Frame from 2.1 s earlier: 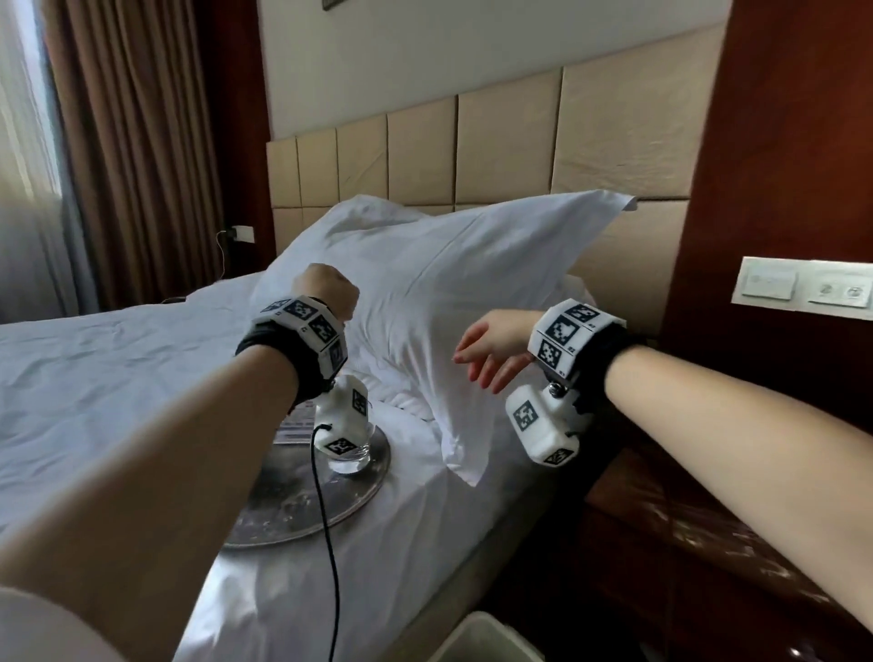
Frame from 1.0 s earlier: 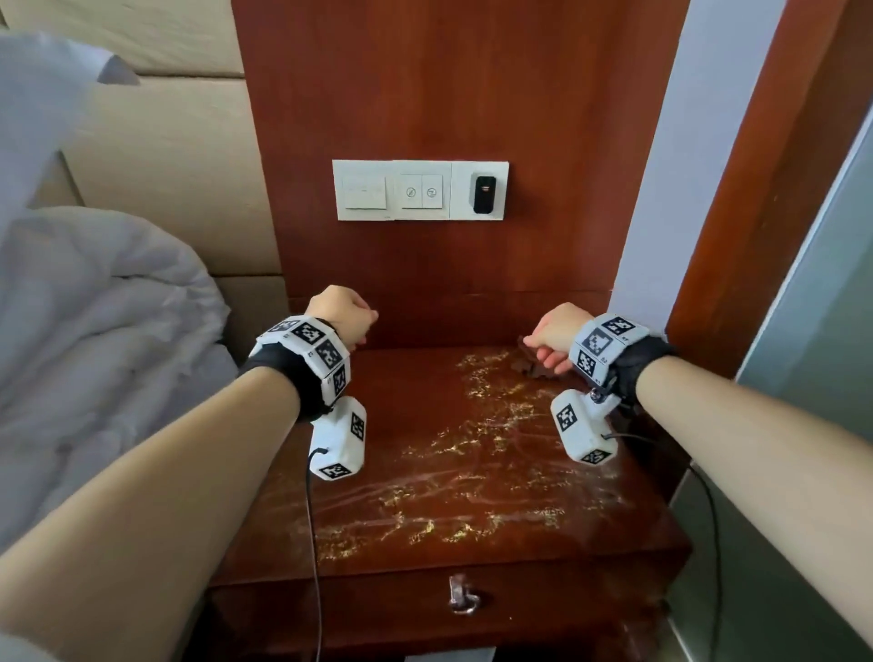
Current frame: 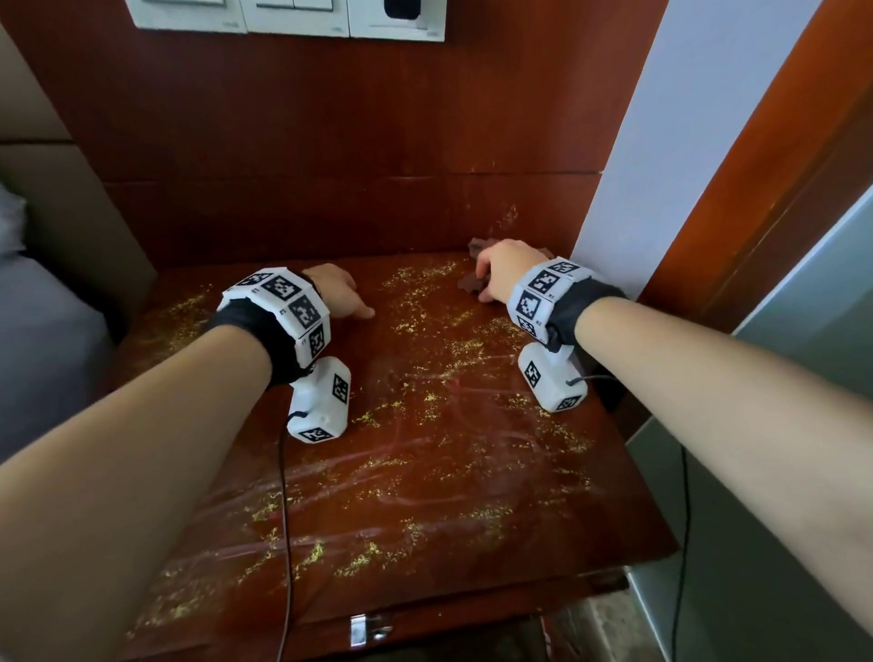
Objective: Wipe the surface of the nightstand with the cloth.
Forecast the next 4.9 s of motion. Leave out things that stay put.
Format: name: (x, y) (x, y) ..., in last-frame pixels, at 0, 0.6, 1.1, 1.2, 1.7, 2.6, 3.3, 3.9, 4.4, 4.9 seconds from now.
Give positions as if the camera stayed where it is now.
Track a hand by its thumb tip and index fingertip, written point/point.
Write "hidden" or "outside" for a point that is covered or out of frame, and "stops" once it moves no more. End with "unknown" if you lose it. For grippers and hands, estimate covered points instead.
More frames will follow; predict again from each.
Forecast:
brown cloth: (479, 266) (512, 222) (471, 291) (462, 293) (448, 282) (451, 272) (451, 274) (455, 271) (458, 289) (451, 269)
left hand: (372, 305)/(350, 283) (370, 299)/(348, 278) (365, 304)/(340, 281) (362, 302)/(337, 277) (377, 323)/(362, 278) (379, 337)/(363, 272) stops
right hand: (483, 294)/(480, 277) (528, 165)/(516, 168) (479, 234)/(474, 212) (478, 279)/(473, 249) (455, 290)/(447, 257) (453, 295)/(449, 252) (451, 295)/(447, 258) (450, 298)/(446, 256) (454, 319)/(454, 274) (440, 295)/(446, 255)

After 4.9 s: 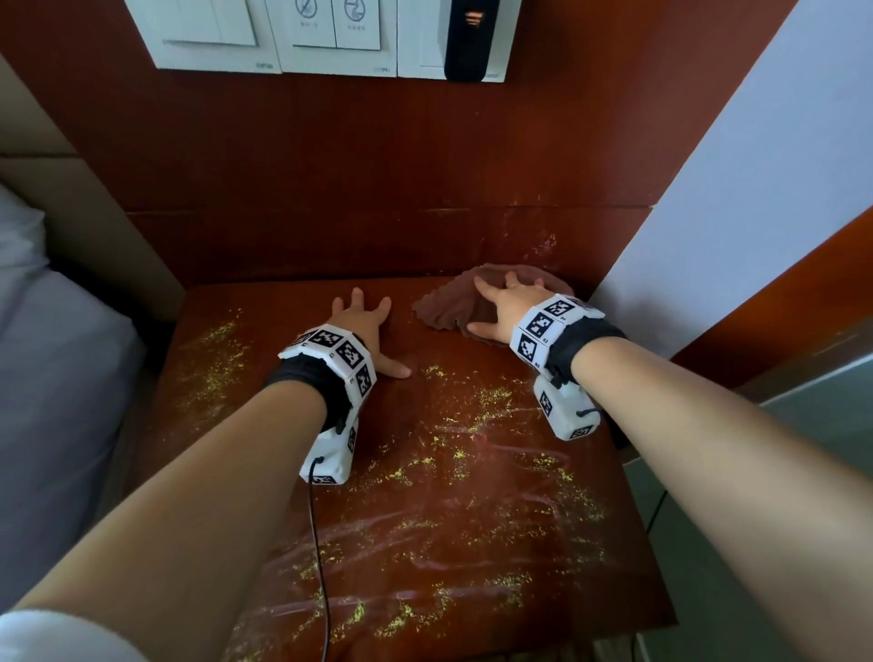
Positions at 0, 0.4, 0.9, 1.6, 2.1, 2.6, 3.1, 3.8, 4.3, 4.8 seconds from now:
brown cloth: (482, 299) (466, 302) (408, 317) (414, 305) (299, 307) (284, 306) (264, 328) (248, 308) (240, 330) (230, 366)
left hand: (405, 376)/(386, 296) (401, 377)/(362, 300) (353, 358)/(333, 297) (431, 333)/(447, 304) (314, 337)/(325, 302) (316, 328)/(320, 293) (311, 357)/(309, 323) (276, 331)/(273, 303) (297, 368)/(276, 323) (287, 411)/(266, 358)
right hand: (469, 327)/(476, 277) (440, 333)/(448, 280) (408, 308)/(413, 263) (503, 325)/(506, 277) (421, 343)/(431, 284) (412, 353)/(423, 286) (406, 357)/(423, 287) (393, 357)/(422, 286) (393, 356)/(421, 284) (362, 383)/(372, 309)

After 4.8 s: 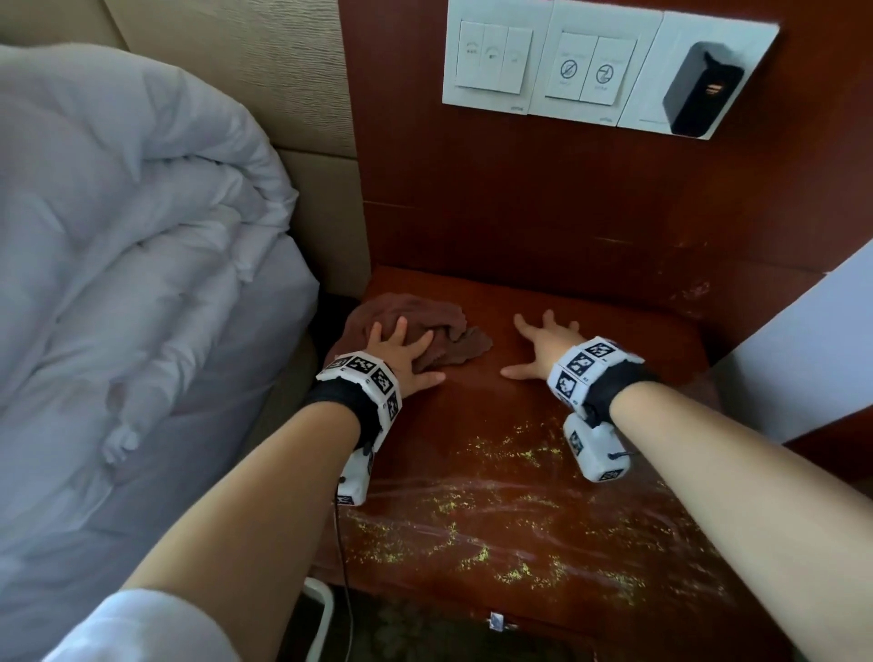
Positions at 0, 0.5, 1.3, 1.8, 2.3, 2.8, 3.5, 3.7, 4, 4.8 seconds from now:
brown cloth: (406, 330) (392, 335) (409, 306) (473, 325) (561, 334) (541, 338) (610, 355) (606, 356) (605, 345) (563, 340)
left hand: (443, 377)/(429, 332) (419, 377)/(402, 335) (445, 347)/(424, 308) (537, 375)/(514, 328) (597, 390)/(571, 323) (488, 383)/(451, 314) stops
right hand: (502, 373)/(519, 314) (493, 376)/(508, 315) (490, 375)/(503, 308) (600, 371)/(618, 328) (650, 381)/(669, 340) (538, 371)/(540, 315) (582, 394)/(620, 339) (579, 396)/(619, 343) (574, 376)/(615, 324) (538, 384)/(563, 319)

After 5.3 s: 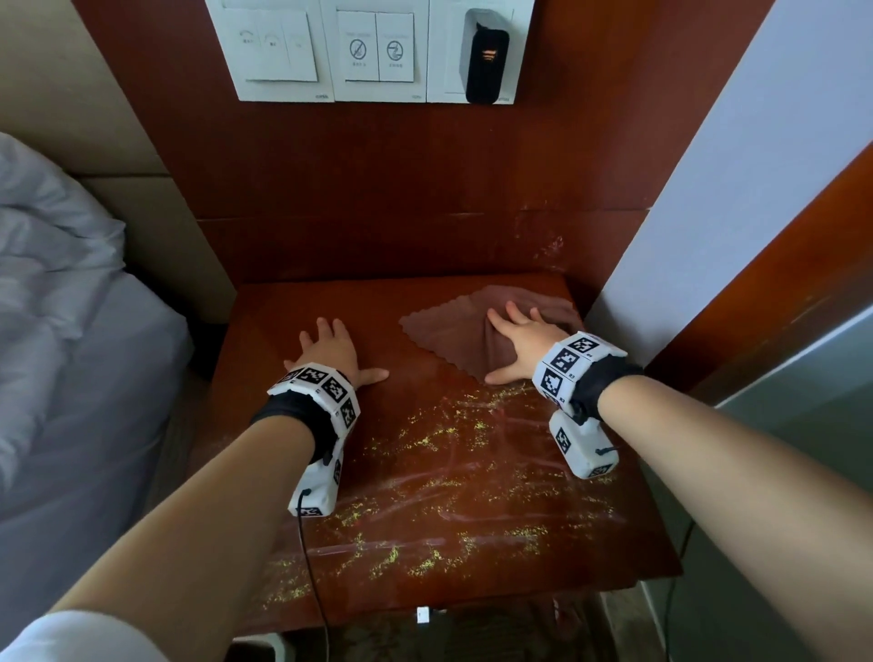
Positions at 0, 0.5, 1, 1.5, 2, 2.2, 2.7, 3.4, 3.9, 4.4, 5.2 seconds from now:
brown cloth: (488, 329) (533, 348) (535, 341) (531, 329) (542, 369) (546, 380) (544, 381) (534, 350) (532, 366) (448, 358) (441, 363)
left hand: (385, 376)/(333, 317) (441, 377)/(393, 315) (440, 378)/(391, 313) (440, 377)/(392, 311) (440, 374)/(393, 317) (436, 375)/(396, 321) (424, 392)/(398, 329) (429, 389)/(401, 324) (417, 392)/(395, 327) (330, 389)/(300, 332) (470, 390)/(465, 333)
right hand: (485, 382)/(490, 310) (542, 397)/(553, 334) (545, 382)/(560, 321) (533, 372)/(556, 313) (546, 426)/(569, 361) (550, 438)/(575, 374) (545, 422)/(535, 370) (526, 388)/(523, 338) (508, 411)/(506, 356) (406, 410)/(406, 352) (529, 385)/(530, 337)

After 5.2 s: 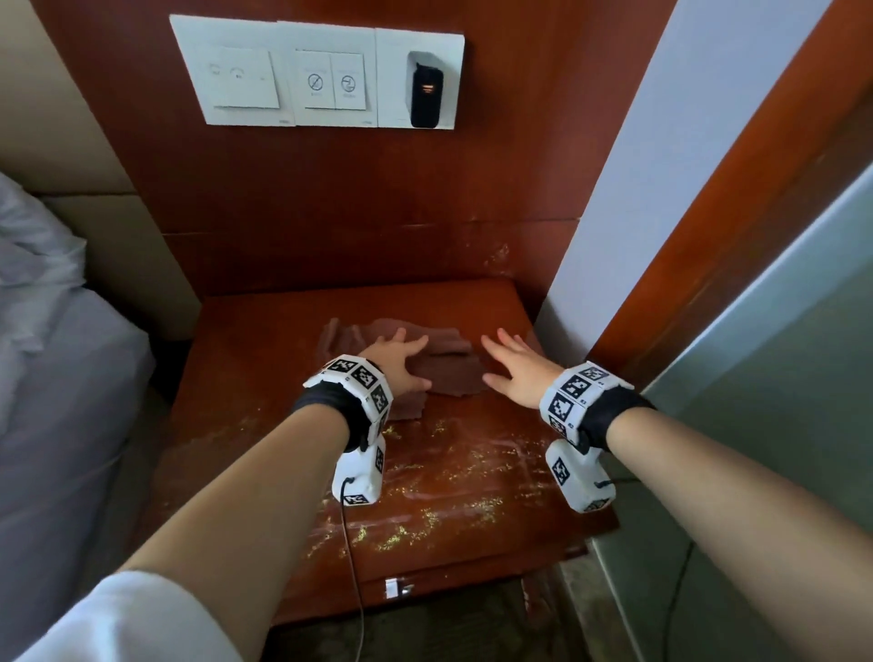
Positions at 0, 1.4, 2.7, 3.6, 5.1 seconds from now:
brown cloth: (402, 360) (223, 439) (235, 461) (203, 498) (351, 469)
left hand: (430, 383)/(424, 333) (223, 474)/(203, 414) (266, 492)/(254, 435) (55, 588)/(48, 591) (243, 487)/(214, 446)
right hand: (483, 376)/(483, 334) (335, 407)/(328, 355) (334, 411)/(326, 361) (162, 559)/(126, 509) (332, 513)/(311, 448)

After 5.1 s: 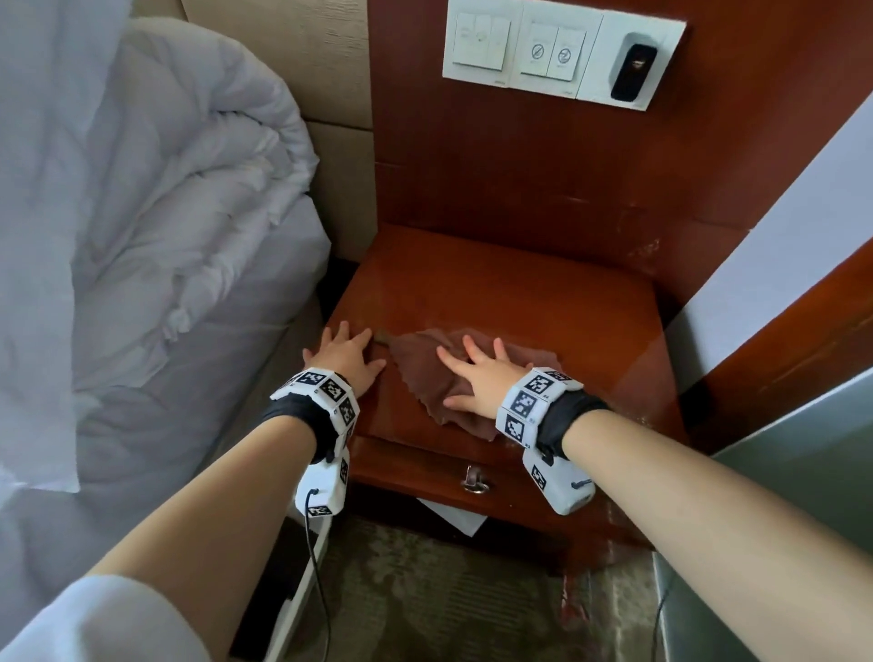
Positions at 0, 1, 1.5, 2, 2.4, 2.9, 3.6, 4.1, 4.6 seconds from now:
brown cloth: (464, 375) (485, 289) (488, 281) (549, 301) (567, 313) (589, 342) (605, 338) (603, 334) (613, 364)
left hand: (382, 359)/(368, 325) (432, 310)/(412, 266) (433, 311)/(411, 266) (433, 310)/(410, 266) (436, 309)/(410, 266) (507, 350)/(492, 294) (521, 354)/(500, 291) (522, 354)/(503, 289) (522, 354)/(506, 297)
right hand: (441, 401)/(436, 350) (463, 307)/(470, 269) (465, 300)/(474, 264) (522, 313)/(543, 281) (539, 326)/(562, 293) (563, 359)/(580, 320) (586, 359)/(598, 315) (584, 354)/(598, 312) (598, 383)/(612, 342)

